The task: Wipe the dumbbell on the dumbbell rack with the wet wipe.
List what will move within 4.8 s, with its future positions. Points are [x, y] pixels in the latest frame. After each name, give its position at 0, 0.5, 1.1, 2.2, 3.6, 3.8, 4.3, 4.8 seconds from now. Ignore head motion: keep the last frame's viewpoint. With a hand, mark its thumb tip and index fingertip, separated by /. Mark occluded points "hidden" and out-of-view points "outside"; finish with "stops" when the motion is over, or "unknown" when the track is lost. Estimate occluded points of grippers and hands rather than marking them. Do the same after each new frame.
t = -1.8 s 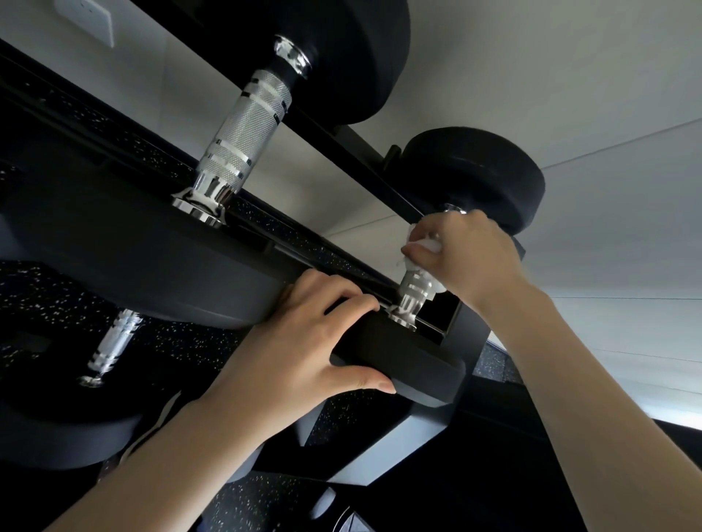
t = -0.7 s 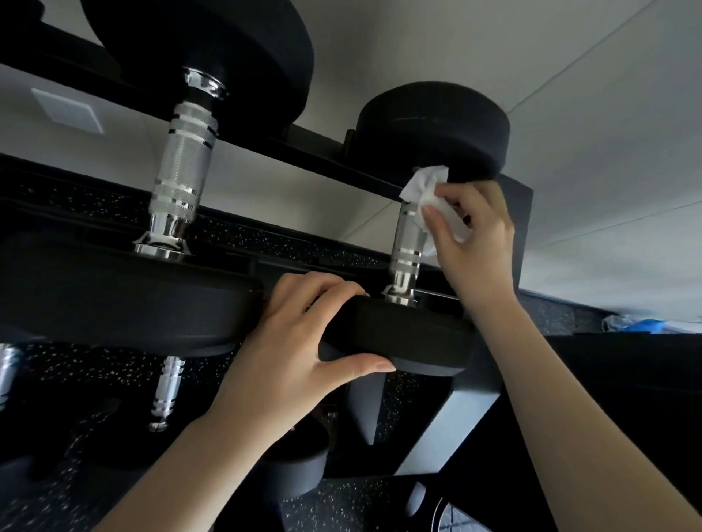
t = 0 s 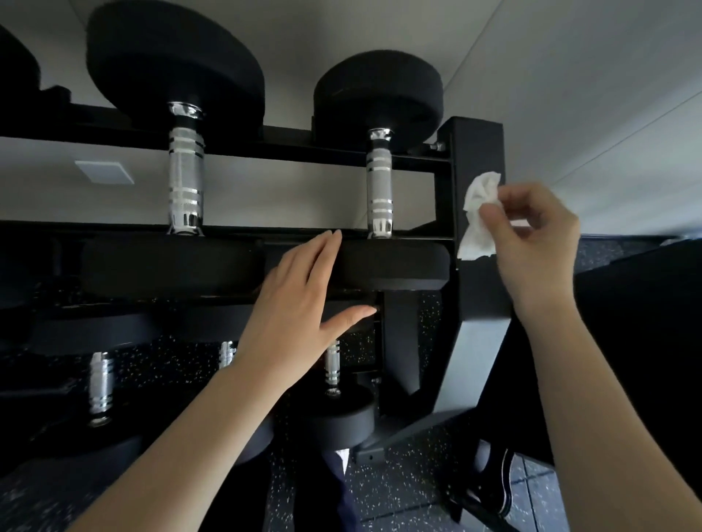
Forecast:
white wet wipe: [479, 214] [474, 341] [380, 383] [329, 335] [342, 381] [341, 366] [342, 338] [339, 335]
left hand: [374, 303]/[335, 233] [380, 407]/[342, 354] [342, 436]/[319, 393] [335, 438]/[314, 407] stops
right hand: [487, 203]/[488, 197] [480, 332]/[483, 328] [385, 378]/[382, 372] [338, 339]/[336, 333] [342, 381]/[342, 380] [343, 365]/[343, 362] [341, 338]/[340, 336] [338, 339]/[339, 338]

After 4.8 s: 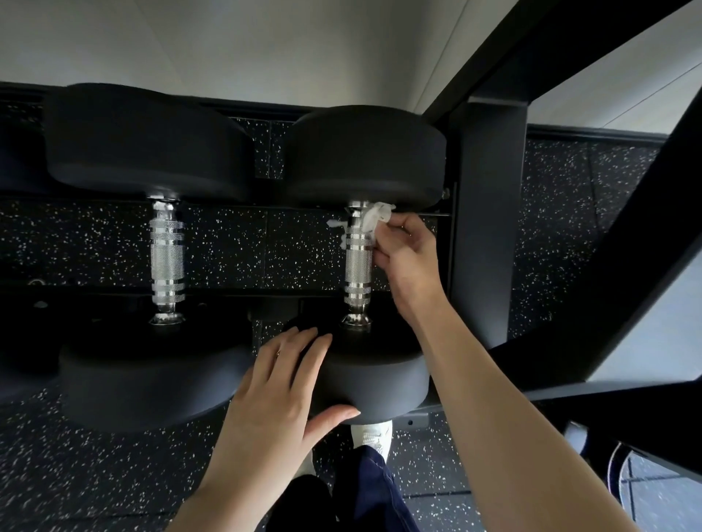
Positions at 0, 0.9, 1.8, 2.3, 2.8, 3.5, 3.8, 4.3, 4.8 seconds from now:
white wet wipe: [375, 219] [373, 267] [365, 303] [333, 313] [335, 311] [342, 292] [342, 244] [341, 225] [360, 237]
right hand: [371, 227]/[373, 223] [368, 275]/[383, 274] [370, 312]/[365, 302] [345, 315]/[334, 313] [337, 316]/[332, 308] [334, 284]/[341, 279] [332, 243]/[337, 230] [343, 227]/[347, 216] [367, 242]/[378, 244]

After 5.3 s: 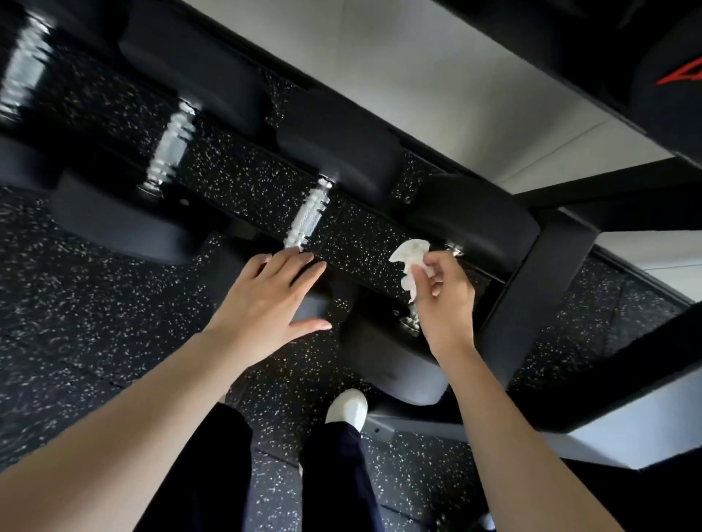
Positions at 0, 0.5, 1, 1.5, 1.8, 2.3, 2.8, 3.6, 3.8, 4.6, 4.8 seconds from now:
white wet wipe: [411, 263] [323, 198] [326, 183] [321, 192] [304, 219] [282, 250] [292, 251] [332, 192] stops
left hand: [327, 319]/[309, 269] [248, 315]/[253, 259] [251, 310]/[259, 260] [250, 311]/[260, 257] [251, 310]/[259, 256] [251, 310]/[257, 257] [250, 314]/[258, 259] [252, 311]/[259, 259] [253, 310]/[259, 259] [256, 306]/[259, 258] [253, 311]/[259, 257]
right hand: [416, 267]/[418, 264] [330, 209]/[330, 201] [332, 192]/[337, 187] [327, 198]/[329, 193] [312, 221]/[312, 216] [284, 255]/[289, 250] [298, 258]/[299, 254] [337, 200]/[338, 192] [333, 201]/[335, 192] [330, 205]/[337, 199] [329, 207]/[336, 204]

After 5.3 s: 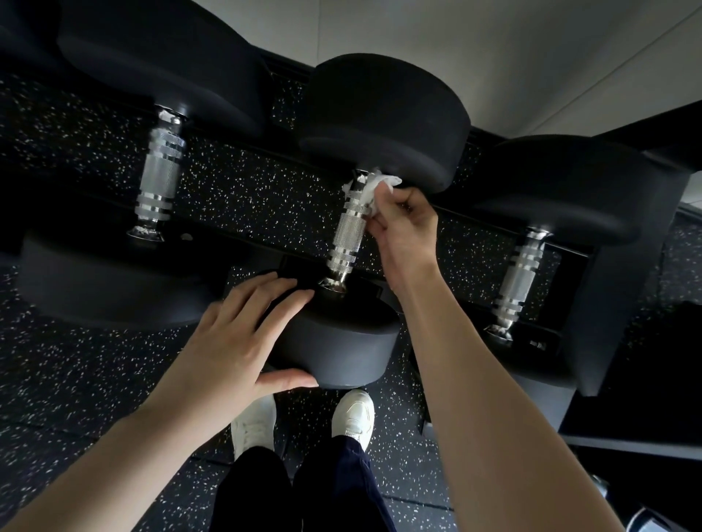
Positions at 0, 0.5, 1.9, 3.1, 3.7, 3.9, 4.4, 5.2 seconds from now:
white wet wipe: [376, 186] [373, 222] [346, 280] [323, 261] [334, 216] [339, 200] [344, 181] [339, 199]
left hand: [320, 372]/[304, 293] [320, 372]/[304, 293] [315, 371]/[304, 294] [298, 361]/[283, 279] [298, 359]/[283, 278] [297, 361]/[284, 278] [297, 362]/[287, 281] [246, 347]/[218, 265]
right hand: [374, 190]/[381, 202] [366, 230]/[384, 235] [345, 291]/[346, 284] [304, 261]/[318, 255] [318, 213]/[328, 204] [323, 197]/[337, 191] [341, 176]/[347, 172] [351, 206]/[348, 196]

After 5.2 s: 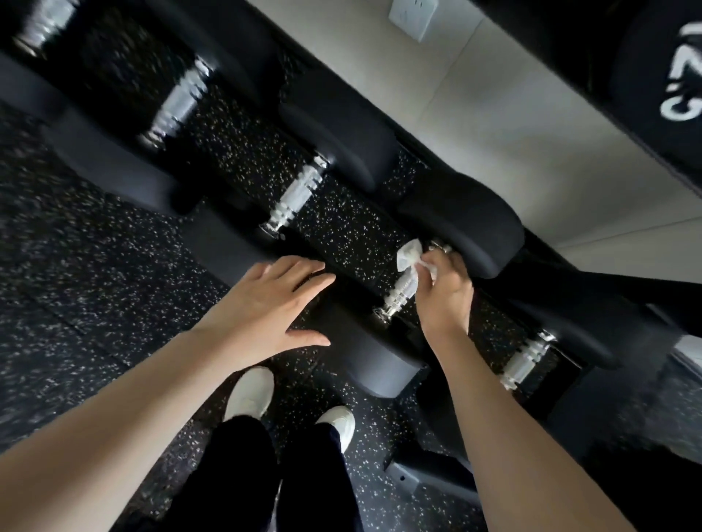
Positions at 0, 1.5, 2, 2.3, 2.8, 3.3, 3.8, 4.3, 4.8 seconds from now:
white wet wipe: [414, 259] [308, 169] [278, 209] [267, 218] [279, 225] [303, 198] [326, 168] [329, 172] [327, 188]
left hand: [331, 338]/[324, 276] [240, 265]/[247, 220] stops
right hand: [420, 267]/[421, 259] [312, 176]/[316, 172] [280, 209]/[288, 205] [262, 218]/[274, 217] [278, 232]/[283, 230] [305, 201]/[309, 196] [321, 176]/[328, 175] [321, 180]/[327, 174] [317, 197]/[323, 185]

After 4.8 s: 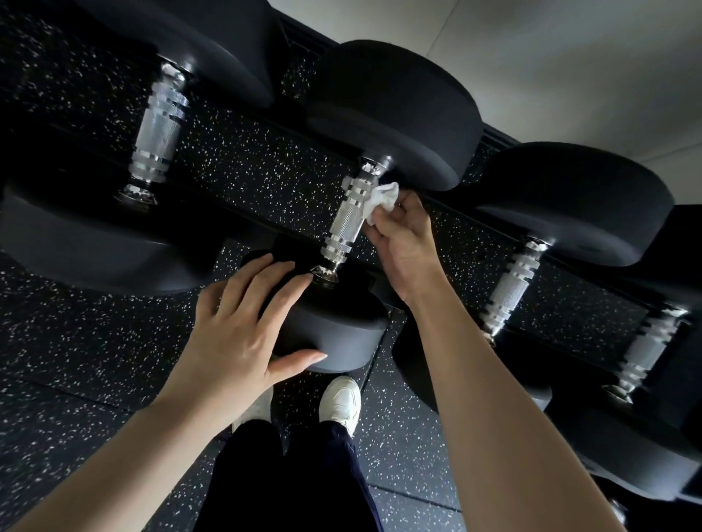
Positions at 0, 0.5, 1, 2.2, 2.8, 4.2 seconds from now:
white wet wipe: [381, 199] [353, 246] [339, 269] [314, 254] [319, 248] [343, 165]
left hand: [319, 343]/[298, 278] [319, 344]/[298, 277] [320, 344]/[300, 276] [304, 347]/[285, 261] stops
right hand: [369, 213]/[376, 197] [346, 261]/[354, 246] [342, 283]/[343, 274] [301, 256]/[301, 252] [307, 251]/[315, 246] [348, 161]/[352, 157]

